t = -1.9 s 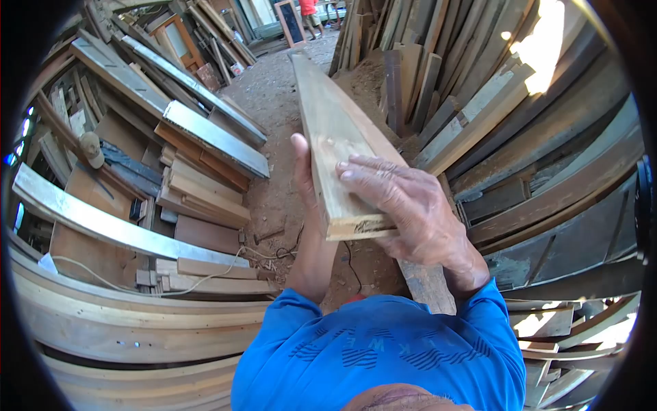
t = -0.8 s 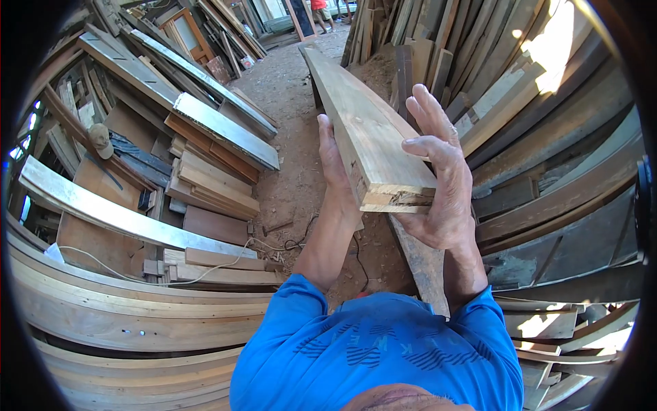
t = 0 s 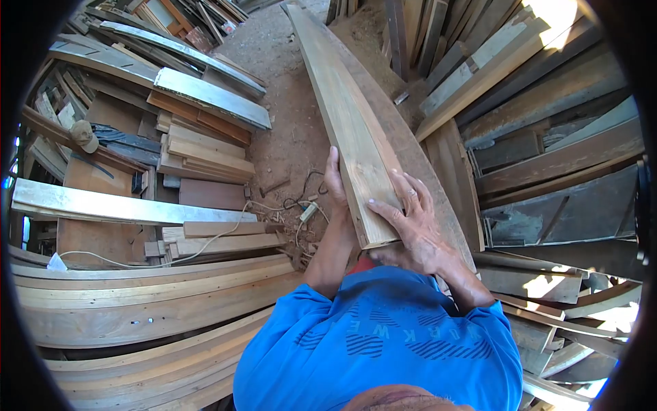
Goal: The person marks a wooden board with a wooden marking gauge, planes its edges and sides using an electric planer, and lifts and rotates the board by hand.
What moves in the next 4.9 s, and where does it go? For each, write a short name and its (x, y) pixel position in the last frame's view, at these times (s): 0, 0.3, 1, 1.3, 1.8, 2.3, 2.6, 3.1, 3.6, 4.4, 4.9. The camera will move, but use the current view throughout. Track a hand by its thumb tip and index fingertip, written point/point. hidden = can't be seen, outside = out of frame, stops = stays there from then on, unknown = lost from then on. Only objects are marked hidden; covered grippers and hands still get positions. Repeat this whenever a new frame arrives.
long light wooden board: (351, 139) (355, 133) (368, 133) (373, 129) (383, 134) (386, 139) (391, 140) (400, 146) (410, 170) (415, 173) (395, 138)
left hand: (332, 148)/(367, 138) (374, 187)/(383, 185) (415, 223)/(410, 226) (422, 212)/(410, 210) (420, 187)/(403, 179) (414, 168)/(400, 166) (413, 171)/(397, 166) (415, 166)/(401, 174) (408, 166)/(410, 168) (419, 170)/(417, 171) (408, 165)/(400, 167)
right hand: (385, 249)/(375, 201) (379, 258)/(398, 222) (413, 258)/(422, 244) (422, 242)/(426, 234) (419, 209)/(426, 202) (416, 212)/(425, 206) (424, 260)/(427, 261) (419, 319)/(416, 321) (417, 314)/(420, 313) (416, 309)/(417, 308) (404, 341)/(406, 342)

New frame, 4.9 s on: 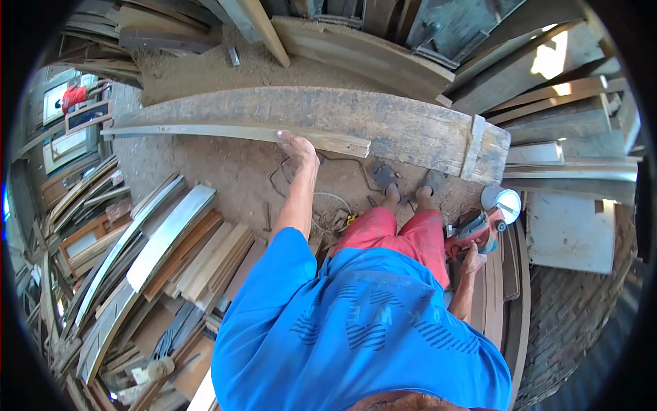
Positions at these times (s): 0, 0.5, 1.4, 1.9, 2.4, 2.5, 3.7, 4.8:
long light wooden board: (241, 130) (201, 170) (199, 151) (185, 161) (182, 182) (178, 182) (175, 176) (208, 183)
red electric planer: (475, 232) (467, 190) (426, 174) (428, 148) (430, 151) (430, 150) (418, 153) (346, 161)
left hand: (279, 131)/(282, 132) (279, 128)/(277, 133) (284, 129)/(277, 133) (282, 129)/(288, 136) (284, 128)/(280, 134) (285, 129)/(280, 136) (289, 128)/(278, 137) (451, 196)/(455, 176)
right hand: (473, 241)/(476, 239) (454, 214)/(461, 209) (426, 192)/(435, 184) (430, 160)/(438, 154) (433, 161)/(444, 150) (433, 160)/(446, 147) (422, 159)/(426, 152) (358, 169)/(372, 167)

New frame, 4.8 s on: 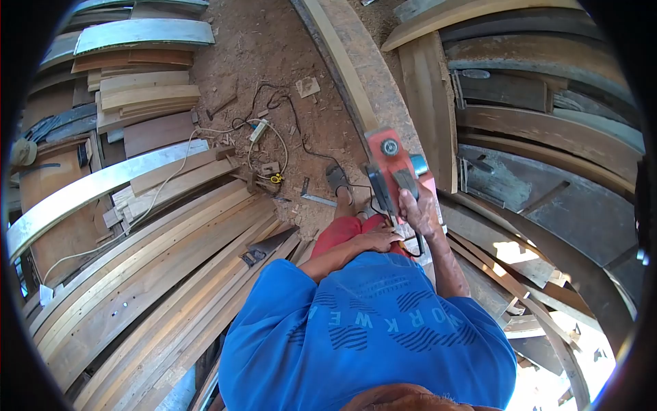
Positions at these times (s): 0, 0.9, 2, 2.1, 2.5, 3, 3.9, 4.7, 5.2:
red electric planer: (396, 175) (383, 135) (402, 200) (399, 189) (354, 77) (329, 24) (380, 133) (365, 94) (356, 71)
left hand: (388, 248)/(401, 239) (347, 227)/(344, 221) (342, 228)/(341, 215) (343, 220)/(341, 207) (321, 190)/(319, 180) (324, 177)/(319, 171) (332, 211)/(331, 199) unknown
right hand: (402, 190)/(401, 194) (386, 137)/(389, 155) (402, 218)/(400, 214) (400, 205)/(398, 203) (352, 69)/(358, 85) (319, 6)/(324, 20) (381, 140)/(384, 148) unknown

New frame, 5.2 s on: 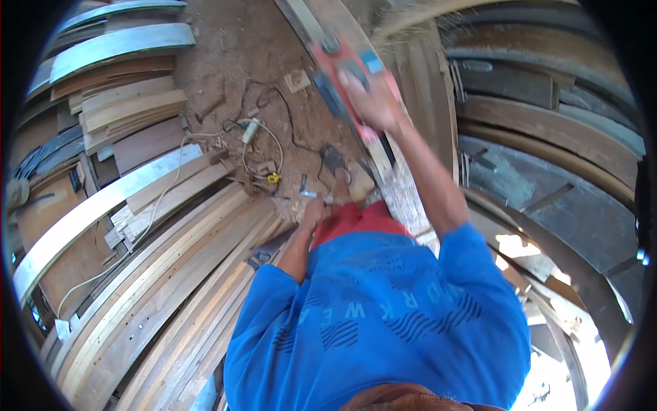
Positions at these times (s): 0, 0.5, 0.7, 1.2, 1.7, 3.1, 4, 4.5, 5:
long light wooden board: (310, 29) (310, 29) (310, 29) (326, 44) (308, 16) (328, 54) stops
red electric planer: (349, 82) (356, 98) (310, 21) outside (316, 31) (366, 115) (379, 144) (379, 155) (307, 22)
left hand: (328, 206)/(324, 198) (330, 167)/(325, 162) (365, 154)/(347, 135) (383, 159)/(359, 136) (379, 162)/(373, 154) (366, 198)/(362, 196) (346, 198)/(340, 192) (382, 231)/(394, 224) (342, 147)/(337, 142)
right hand: (342, 75)/(345, 73) (353, 102)/(360, 104) (304, 11)/(315, 31) outside (317, 36)/(325, 47) (369, 133)/(372, 134) (380, 154)/(382, 160) (379, 170)/(382, 173) (300, 15)/(308, 31)

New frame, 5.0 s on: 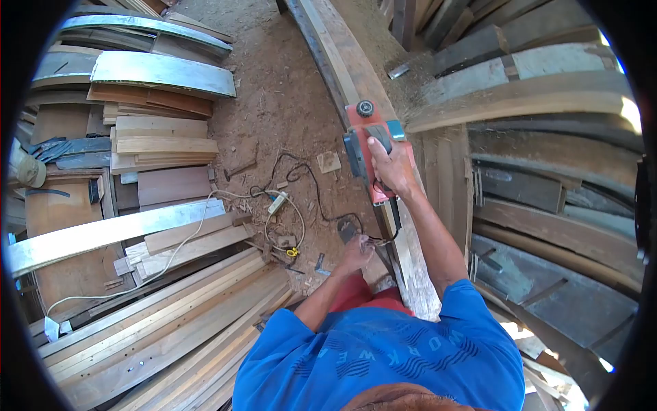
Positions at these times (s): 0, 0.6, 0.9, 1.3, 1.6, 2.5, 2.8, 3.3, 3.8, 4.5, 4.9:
long light wooden board: (347, 87) (341, 76) (341, 76) (326, 43) (320, 32) (326, 41) (346, 85) (363, 127) (383, 173) (377, 163) (363, 129)
red electric planer: (375, 147) (317, 19) (321, 24) (367, 116) (343, 69) (366, 98) (440, 225) (460, 317) (450, 325) (436, 320) (435, 322)
left hand: (373, 250)/(368, 243) (392, 176)/(365, 160) (392, 177)/(365, 160) (402, 195)/(382, 174) (393, 170)/(375, 156) (396, 202)/(389, 189) (377, 250)/(368, 239) (404, 255)/(393, 245) (411, 268)/(401, 255) (397, 284)/(388, 262) (370, 284)/(361, 267)
right hand: (370, 139)/(373, 154) (311, 6)/(319, 21) (315, 10)/(322, 25) (366, 120)/(369, 133) (344, 69)/(352, 87) (367, 89)/(371, 105) (444, 218)/(443, 231) (454, 310)/(454, 307) (444, 324)/(442, 327) (440, 319)/(459, 308) (395, 266)/(409, 255)

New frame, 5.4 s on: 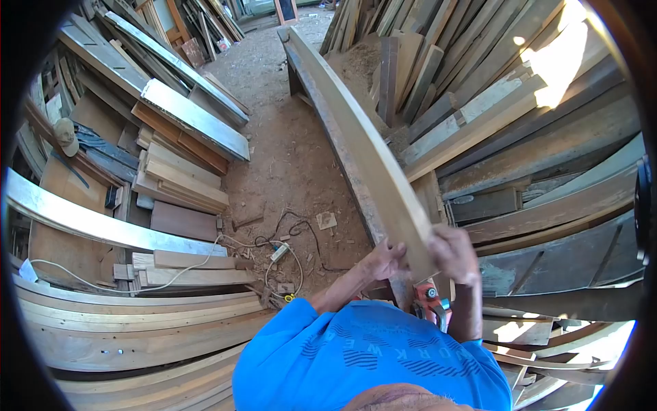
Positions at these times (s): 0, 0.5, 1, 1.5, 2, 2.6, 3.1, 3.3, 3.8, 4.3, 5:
long light wooden board: (370, 159) (369, 88) (358, 93) (308, 103) (314, 101) (359, 154) (390, 194) (389, 195) (405, 212) (407, 218) (407, 218)
red electric planer: (431, 304) (431, 304) (431, 304) (431, 304) (431, 304) (431, 304) (431, 304) (431, 304) (434, 306) (443, 280) (416, 264)
left hand: (399, 244)/(414, 234) (357, 134)/(408, 118) (336, 142)/(387, 123) (298, 169)/(340, 153) (306, 170)/(344, 155) (338, 185)/(371, 174) (380, 237)/(392, 243) (396, 252)/(382, 247) (398, 273)/(389, 267) (397, 314)/(397, 302) (390, 341)/(389, 339)
right hand: (428, 242)/(426, 236) (375, 172)/(420, 111) (350, 179)/(404, 117) (312, 197)/(376, 107) (321, 200)/(388, 112) (368, 282)/(405, 177) (400, 282)/(410, 272) (399, 282)/(404, 275) (432, 323)/(438, 317) (437, 295)/(438, 295) (416, 275)/(415, 277)

